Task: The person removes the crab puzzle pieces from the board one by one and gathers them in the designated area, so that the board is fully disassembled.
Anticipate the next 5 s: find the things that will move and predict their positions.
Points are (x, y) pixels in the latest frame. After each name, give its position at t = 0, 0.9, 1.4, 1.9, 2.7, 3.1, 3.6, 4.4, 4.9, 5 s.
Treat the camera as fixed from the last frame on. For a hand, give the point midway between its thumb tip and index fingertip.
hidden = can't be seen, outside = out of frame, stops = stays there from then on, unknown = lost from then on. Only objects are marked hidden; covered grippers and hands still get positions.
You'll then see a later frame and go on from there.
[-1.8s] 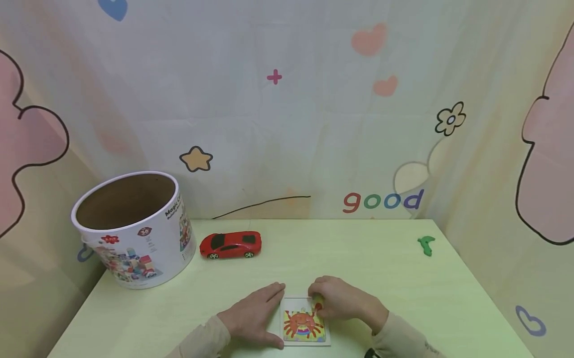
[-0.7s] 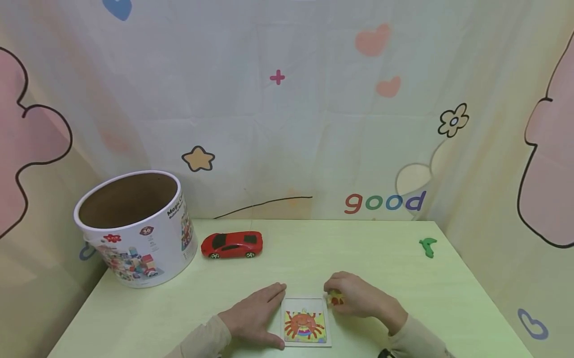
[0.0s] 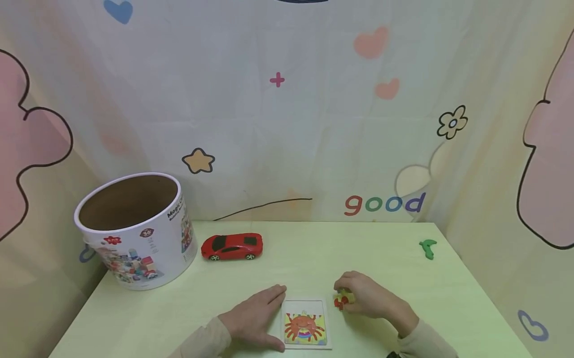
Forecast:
yellow puzzle piece with red crab claw: (346, 297) (360, 298) (368, 299) (370, 299) (374, 298) (377, 298) (377, 299) (377, 300) hidden hidden
right hand: (337, 291) (352, 290) (358, 291) (360, 292) (366, 292) (368, 293) (369, 295) (369, 294) (358, 291) (354, 291)

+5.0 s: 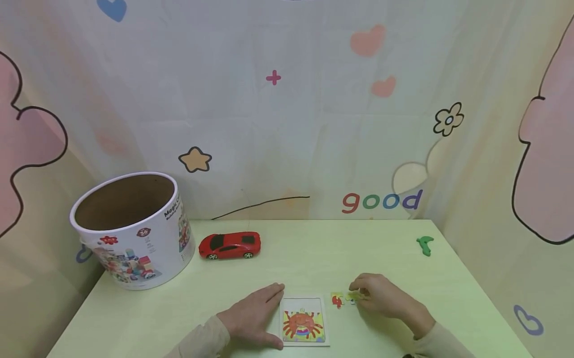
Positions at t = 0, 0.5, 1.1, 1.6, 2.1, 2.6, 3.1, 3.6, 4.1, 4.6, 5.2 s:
right hand: (352, 288) (339, 287) (322, 290) (309, 295) (298, 302) (295, 307) stops

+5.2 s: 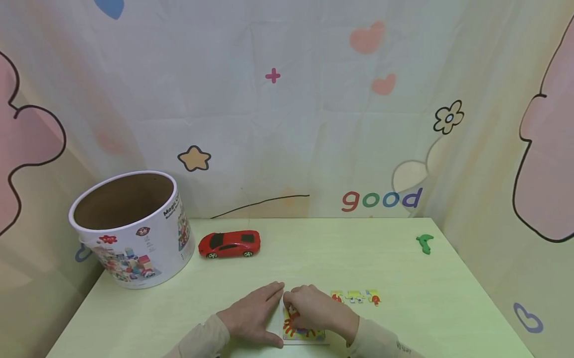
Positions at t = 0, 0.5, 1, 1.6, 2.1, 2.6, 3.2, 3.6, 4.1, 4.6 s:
yellow puzzle piece with crab legs: (291, 313) (292, 312) (294, 311) (305, 309) (312, 306) (318, 305) (328, 308) (332, 310) (337, 313) (342, 316)
right hand: (294, 309) (294, 308) (294, 307) (303, 305) (308, 301) (315, 300) (323, 301) (327, 304) (331, 307) (337, 311)

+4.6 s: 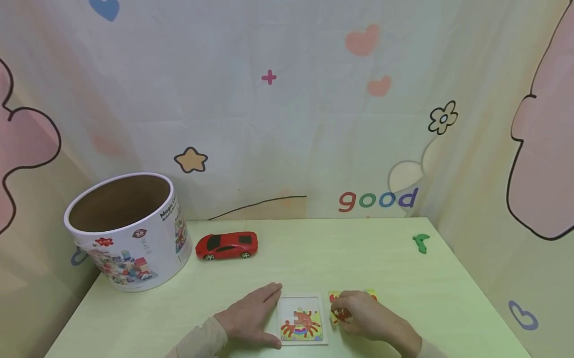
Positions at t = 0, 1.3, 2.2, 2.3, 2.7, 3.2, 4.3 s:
right hand: (335, 311) (341, 316) (337, 313) (334, 311) (325, 306) (315, 304) (301, 307)

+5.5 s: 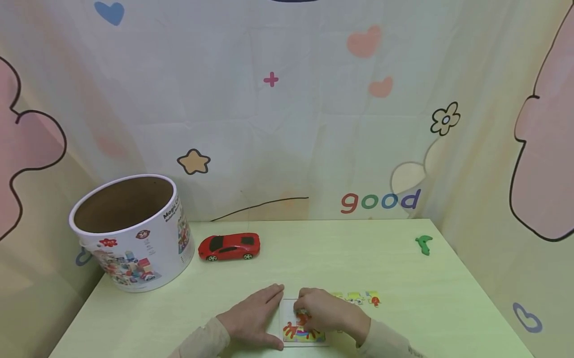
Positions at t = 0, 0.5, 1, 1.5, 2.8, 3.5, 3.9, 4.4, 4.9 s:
orange puzzle piece with crab face: (303, 318) (303, 317) (304, 317) (305, 317) (312, 310) (326, 309) (333, 308) (339, 309) (344, 310)
right hand: (300, 313) (301, 313) (302, 312) (302, 313) (308, 303) (321, 303) (328, 302) (334, 303) (340, 305)

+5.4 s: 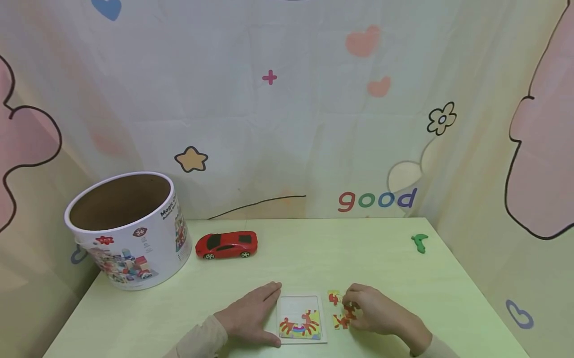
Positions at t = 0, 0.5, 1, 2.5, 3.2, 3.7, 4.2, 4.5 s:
right hand: (345, 307) (351, 310) (356, 313) (334, 304) (322, 302) (314, 303) (310, 306) (310, 307)

